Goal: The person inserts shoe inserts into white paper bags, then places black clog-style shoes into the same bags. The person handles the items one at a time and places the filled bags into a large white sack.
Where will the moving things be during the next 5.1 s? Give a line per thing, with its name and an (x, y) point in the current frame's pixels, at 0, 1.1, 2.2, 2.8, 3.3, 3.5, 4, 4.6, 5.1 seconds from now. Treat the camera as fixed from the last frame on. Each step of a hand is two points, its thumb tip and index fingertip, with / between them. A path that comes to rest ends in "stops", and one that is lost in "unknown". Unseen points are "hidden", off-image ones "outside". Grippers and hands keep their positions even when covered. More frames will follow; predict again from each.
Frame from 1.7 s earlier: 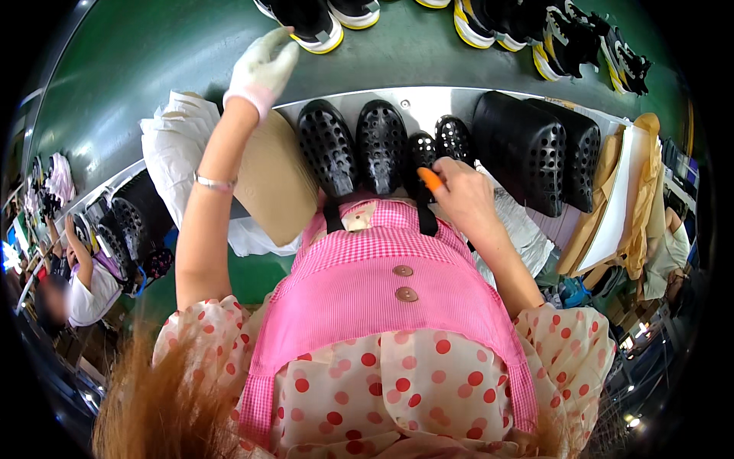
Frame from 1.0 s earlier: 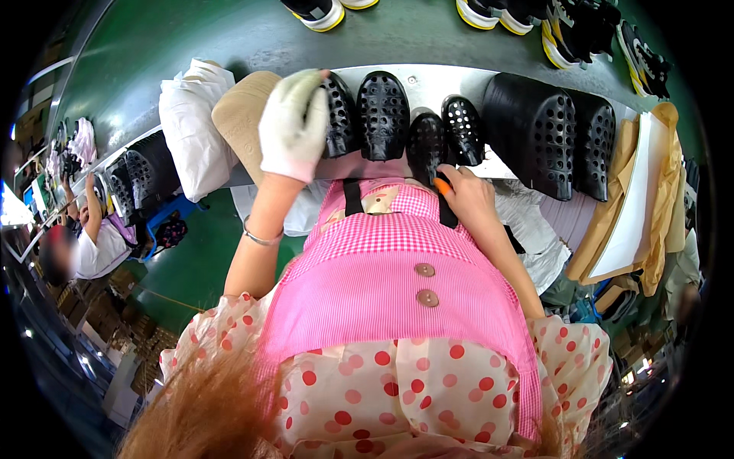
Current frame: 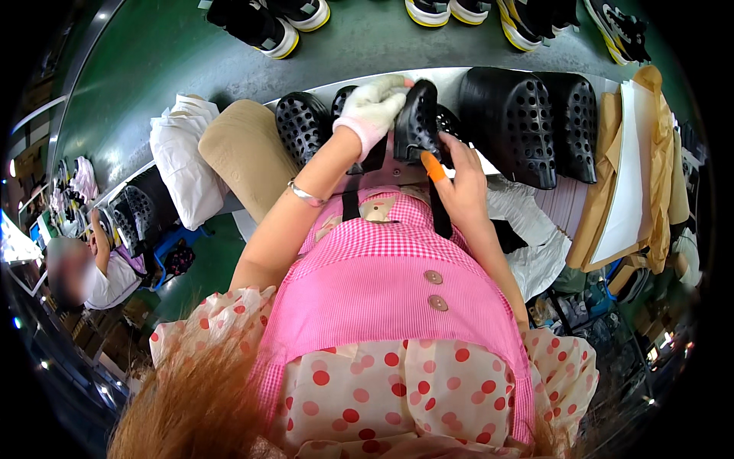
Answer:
black perforated shoe insert: (417, 120) (269, 45) hidden hidden hidden hidden hidden hidden hidden
black perforated shoe insert: (448, 124) hidden hidden (453, 136) (458, 130) (418, 101) (274, 33) (250, 8) hidden
black sneaker with yellow sole: (252, 25) (252, 25) (240, 36) (182, 66) stops
black sneaker with yellow sole: (298, 11) (298, 11) (298, 11) (298, 11) (298, 11) (298, 11) (298, 11) (254, 1) (270, 19)
left hand: (405, 97)/(412, 84) (250, 60)/(244, 46) (269, 42)/(266, 45) (419, 138)/(417, 122) (420, 149)/(420, 128) (415, 112)/(424, 86) (244, 32)/(264, 25) (252, 34)/(246, 28) (271, 33)/(273, 29)
right hand: (430, 162)/(442, 136) (302, 57)/(303, 28) (230, 36)/(234, 33) (455, 170)/(474, 144) (467, 171)/(484, 150) (447, 154)/(458, 120) (274, 54)/(295, 37) (229, 13)/(243, 6) (230, 11)/(239, 9)

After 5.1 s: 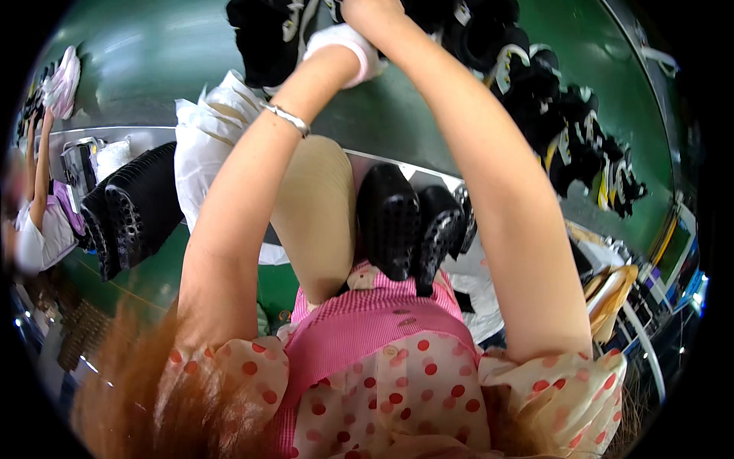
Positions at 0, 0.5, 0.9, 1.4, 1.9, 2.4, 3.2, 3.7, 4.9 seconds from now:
black perforated shoe insert: (464, 218) (470, 215) (463, 204) (477, 219) (438, 106) (443, 29) hidden hidden hidden
black sneaker with yellow sole: (350, 18) (348, 37) (316, 4) (316, 4) (316, 4) (316, 4) (316, 4) (316, 4) hidden
black sneaker with yellow sole: (444, 20) (444, 20) (444, 20) (444, 20) (444, 20) outside outside (433, 25) hidden
left hand: (372, 58)/(371, 49) (383, 66)/(376, 27) (455, 218)/(465, 189) (518, 265)/(526, 218) (454, 84)/(455, 79) (391, 31)/(388, 20) (390, 25)/(389, 11) (411, 24)/outside (510, 88)/(488, 62)
right hand: outside/(352, 1) (466, 245)/(480, 226) (469, 244)/(470, 235) (505, 263)/(490, 248) (456, 180)/(476, 167) (470, 34)/(491, 45) outside (441, 83)/(462, 83) (442, 309)/(444, 306)

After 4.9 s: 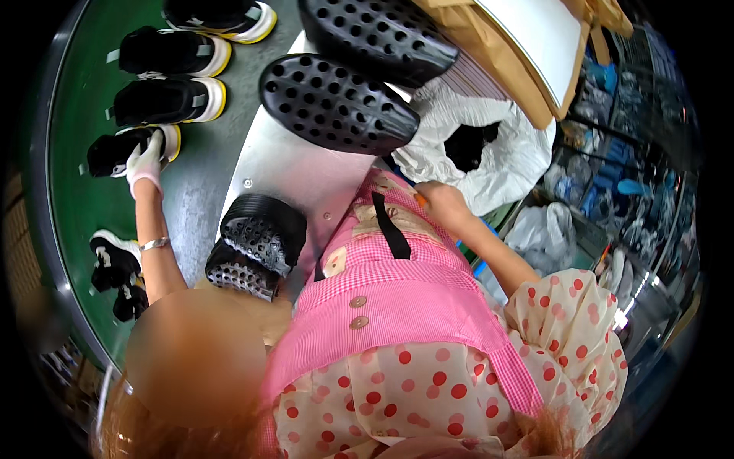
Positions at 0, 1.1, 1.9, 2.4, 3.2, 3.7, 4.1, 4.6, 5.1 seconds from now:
black sneaker with yellow sole: (132, 151) hidden hidden hidden hidden hidden hidden (149, 218) hidden
large white woven sack: (476, 147) (484, 137) (475, 129) (480, 131) (460, 126) (478, 142) stops
short stack of black inserts: hidden hidden hidden hidden hidden (512, 135) (470, 196) (304, 199) hidden
left hand: (157, 130)/(151, 138) (473, 173)/(469, 156) (491, 89)/(479, 75) (495, 75)/(489, 59) (479, 76)/(473, 60) (512, 121)/(505, 129) (479, 187)/(459, 157) (296, 185)/(274, 162) (444, 190)/(446, 173)
right hand: (417, 199)/(420, 193) (480, 153)/(483, 148) (494, 108)/(491, 109) (513, 109)/(513, 108) (494, 89)/(495, 91) (517, 142)/(523, 131) (470, 220)/(489, 179) (334, 236)/(324, 189) (477, 147)/(480, 140)

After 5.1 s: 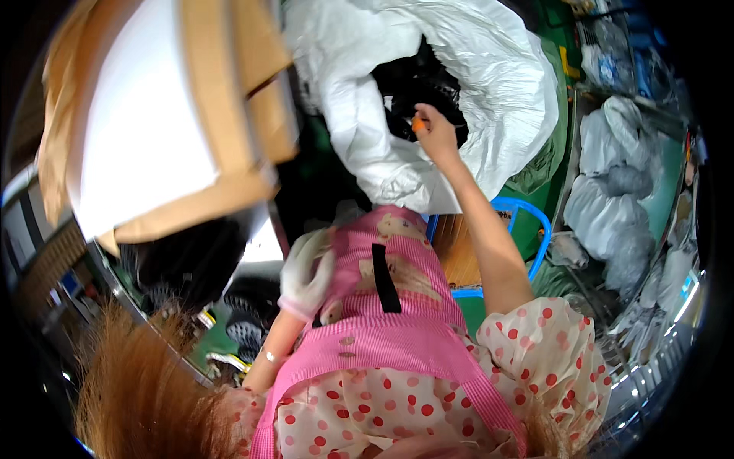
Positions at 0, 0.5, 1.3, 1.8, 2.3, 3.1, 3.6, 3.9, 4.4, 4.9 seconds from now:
large white woven sack: (424, 98) (416, 93) (436, 85) (428, 93) (439, 81) (427, 91) stops
stack of black inserts: hidden hidden hidden hidden hidden (425, 111) (419, 105) (419, 93) (407, 212) (294, 272)
left hand: (330, 253)/(328, 230) (425, 28)/(417, 22) outside unknown
right hand: (414, 121)/(416, 107) (505, 36)/(515, 35) (524, 77)/(529, 72) (496, 43)/(514, 36) (472, 68)/(475, 56) (435, 114)/(431, 95) (434, 107)/(431, 88) (435, 116)/(442, 79) (435, 172)/(422, 181) (303, 243)/(306, 249)

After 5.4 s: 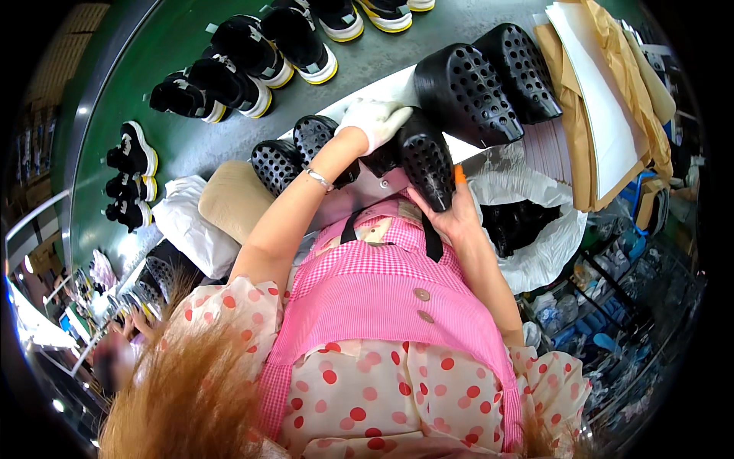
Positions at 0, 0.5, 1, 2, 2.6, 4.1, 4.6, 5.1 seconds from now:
black sneaker with yellow sole: (187, 98) (187, 98) (187, 98) (187, 98) (168, 103) (172, 139) stops
stack of black inserts: (425, 161) (409, 131) (409, 120) (413, 126) stops
black perforated shoe insert: hidden hidden (401, 118) (216, 113) (166, 110) hidden hidden hidden
black perforated shoe insert: hidden hidden hidden hidden hidden hidden (356, 152) (376, 155)
left hand: (408, 113)/(404, 107) (403, 137)/(385, 93) (391, 98)/(376, 86) (203, 121)/(222, 120) (203, 113)/(201, 109) (255, 97)/(246, 93) (251, 174)/(236, 160) (282, 194)/(270, 181)
right hand: (458, 165)/(432, 162) (442, 132)/(408, 142) (422, 164)/(437, 131) (228, 120)/(235, 107) (169, 114)/(176, 105) (264, 80)/(261, 70) (333, 198)/(349, 183) (387, 184)/(404, 149)

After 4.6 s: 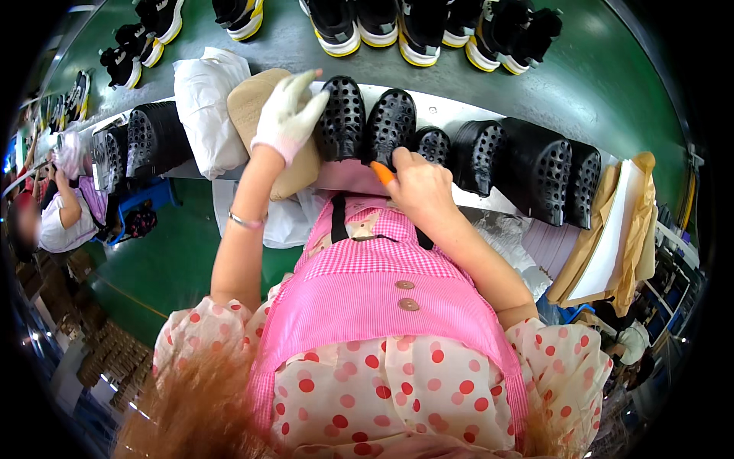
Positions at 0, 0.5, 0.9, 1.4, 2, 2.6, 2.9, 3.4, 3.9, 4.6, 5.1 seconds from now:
black perforated shoe insert: (431, 147) (431, 159) (371, 108) (313, 42) (311, 7) hidden hidden hidden hidden hidden hidden
black sneaker with yellow sole: (333, 25) (333, 25) (333, 25) (333, 25) (322, 8) (325, 24) (312, 31) (275, 14) stops
black perforated shoe insert: hidden hidden hidden hidden hidden hidden hidden (486, 152) (490, 155) (356, 44) (323, 10)
left hand: (326, 97)/(319, 74) (338, 135)/(333, 116) (350, 69)/(365, 54) (296, 7)/(312, 21) (304, 42)/(295, 39) (242, 74)/(233, 77) (236, 56)/(232, 40) (420, 162)/(431, 135) (451, 189)/(456, 162) (359, 41)/(373, 39) (316, 36)/(312, 20)
right hand: (383, 170)/(406, 167) (421, 187)/(453, 169) (389, 161)/(412, 115) (325, 50)/(351, 48) (311, 4)/(324, 4) (294, 11)/(302, 13) (290, 12)/(296, 12) (488, 165)/(503, 146) (480, 193)/(503, 180) (387, 81)/(405, 68) outside/(339, 7)

